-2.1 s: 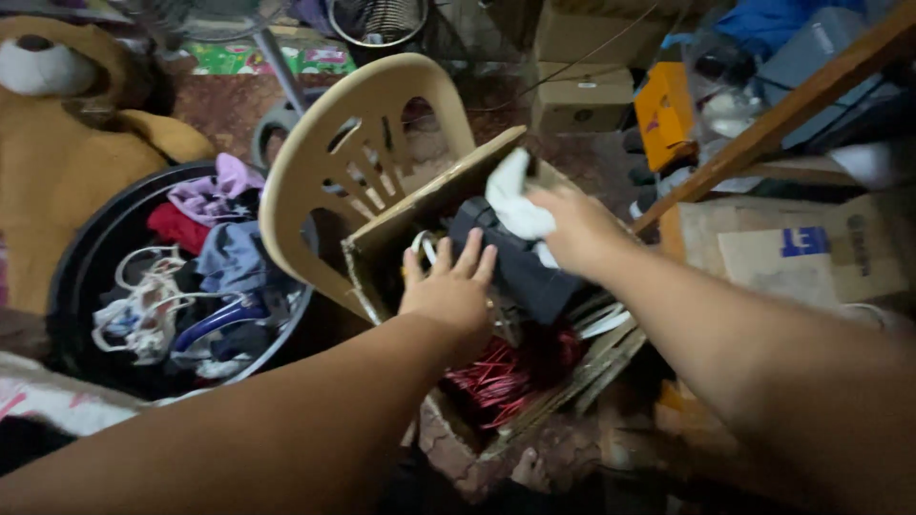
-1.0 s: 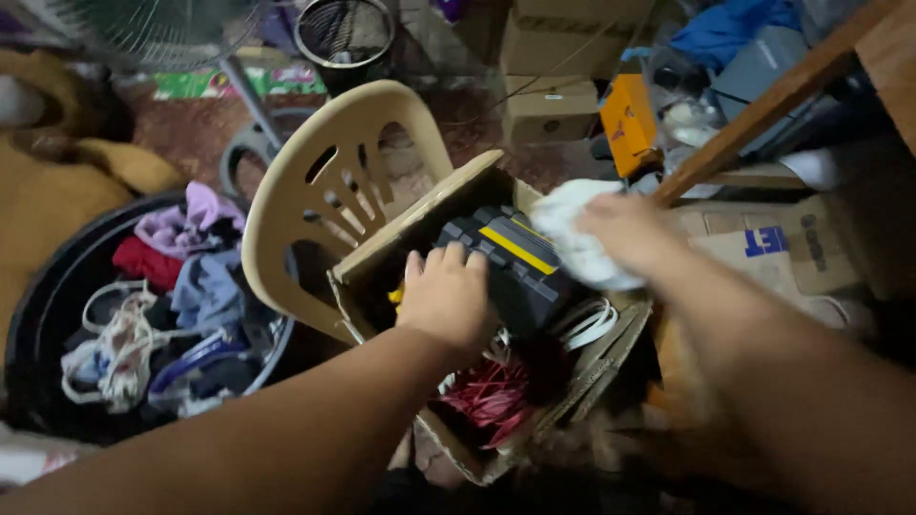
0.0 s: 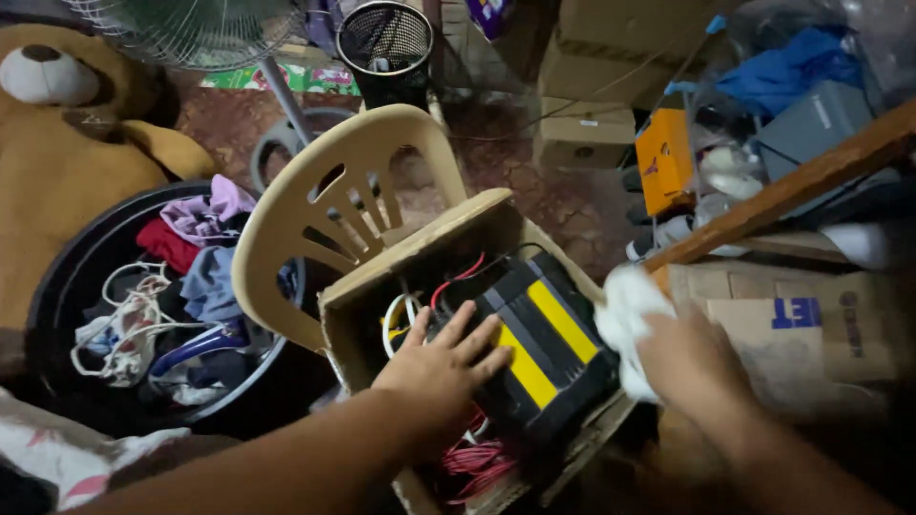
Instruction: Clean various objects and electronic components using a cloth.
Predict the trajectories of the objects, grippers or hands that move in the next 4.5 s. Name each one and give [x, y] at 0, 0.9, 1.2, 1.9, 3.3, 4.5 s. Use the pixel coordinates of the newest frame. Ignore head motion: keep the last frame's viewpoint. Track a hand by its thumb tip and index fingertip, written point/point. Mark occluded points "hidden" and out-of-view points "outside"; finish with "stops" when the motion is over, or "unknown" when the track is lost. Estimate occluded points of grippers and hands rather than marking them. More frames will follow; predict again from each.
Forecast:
white cloth: [630, 326] [567, 359] [565, 327] [594, 391] [552, 336] [503, 285]
black and yellow power inverter: [537, 346] [503, 385] [509, 386] [518, 348] [476, 315] [443, 310]
left hand: [467, 415]/[508, 349] [433, 457]/[483, 374] [438, 452]/[490, 380] [480, 417]/[492, 325] [501, 404]/[504, 317] [477, 422]/[483, 333]
right hand: [650, 339]/[644, 324] [575, 404]/[557, 350] [572, 357]/[556, 312] [594, 373]/[588, 349] [552, 326]/[543, 310] [484, 338]/[492, 283]

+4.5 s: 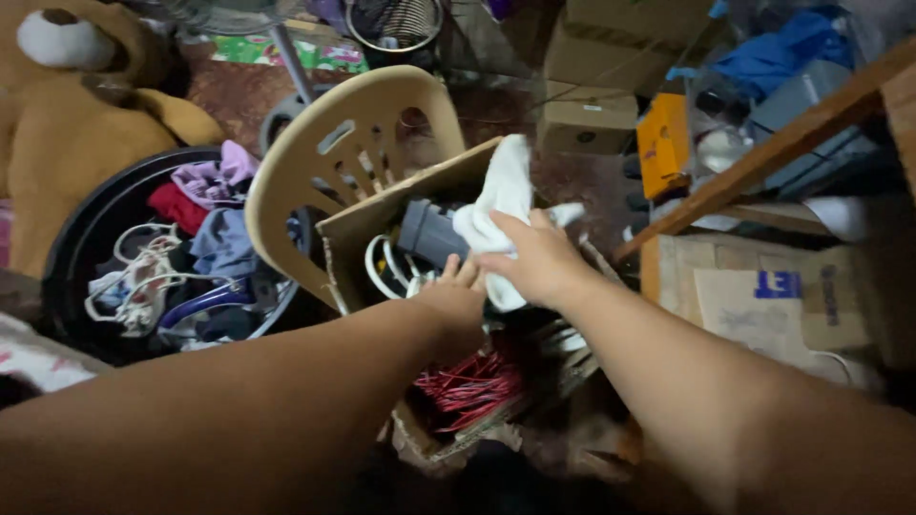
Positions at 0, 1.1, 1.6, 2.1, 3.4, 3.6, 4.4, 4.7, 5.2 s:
white cloth: [501, 215] [502, 292] [568, 303] [635, 354] [563, 210] [498, 256] [713, 348] [597, 225] [629, 295]
black and yellow power inverter: [447, 240] hidden [466, 242] [507, 256] [510, 252] [514, 236] [499, 230] [501, 240] [511, 263]
left hand: [474, 338]/[481, 263] [511, 213]/[529, 217] [480, 216]/[484, 260] [528, 243]/[504, 275] [459, 228]/[503, 266] [442, 215]/[491, 252] [449, 201]/[487, 239] [473, 218]/[507, 257] [487, 243]/[511, 275]
right hand: [482, 263]/[492, 213] [488, 216]/[494, 225] [608, 253]/[581, 253] [656, 314]/[635, 304] [568, 234]/[557, 199] [538, 277]/[509, 244] [690, 276]/[675, 251] [619, 227]/[593, 205] [603, 290]/[610, 237]

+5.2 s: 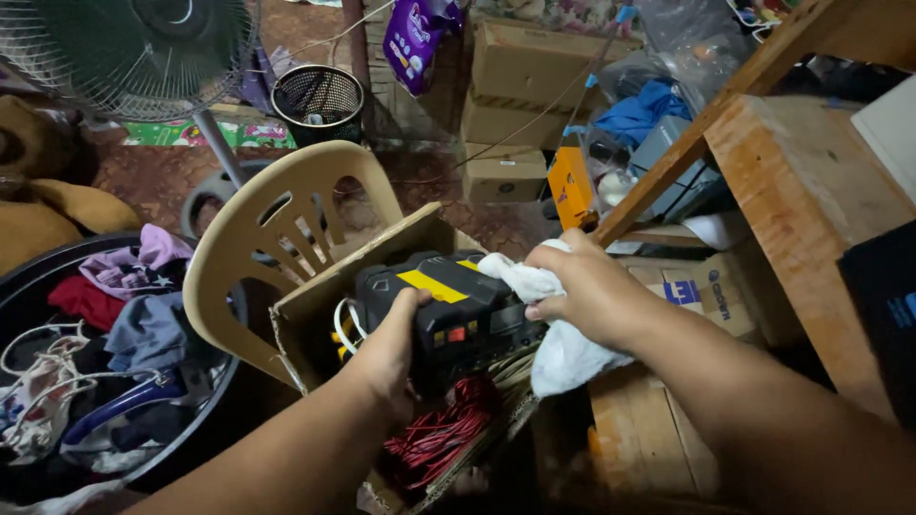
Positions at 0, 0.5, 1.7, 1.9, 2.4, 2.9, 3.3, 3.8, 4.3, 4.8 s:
white cloth: [555, 318] [562, 300] [556, 241] [504, 265] [446, 269] [461, 283] [454, 275] [569, 296] [458, 300] [470, 287]
black and yellow power inverter: [451, 308] [452, 289] [430, 269] [422, 271] [432, 287] [445, 305] [448, 312] [475, 293] [455, 305] [451, 303]
left hand: [426, 293]/[453, 318] [417, 277]/[451, 302] [367, 291]/[429, 309] [374, 294]/[431, 303] [380, 297]/[441, 308] [400, 293]/[459, 315] [406, 294]/[459, 316] [411, 294]/[462, 324] [396, 293]/[453, 321] [399, 293]/[455, 323]
right hand: [533, 317]/[530, 270] [547, 257]/[559, 229] [569, 218]/[552, 180] [519, 255]/[502, 221] [474, 291]/[443, 265] [482, 294]/[454, 270] [489, 309]/[458, 290] [582, 257]/[581, 232] [479, 320]/[451, 292] [497, 312]/[472, 287]

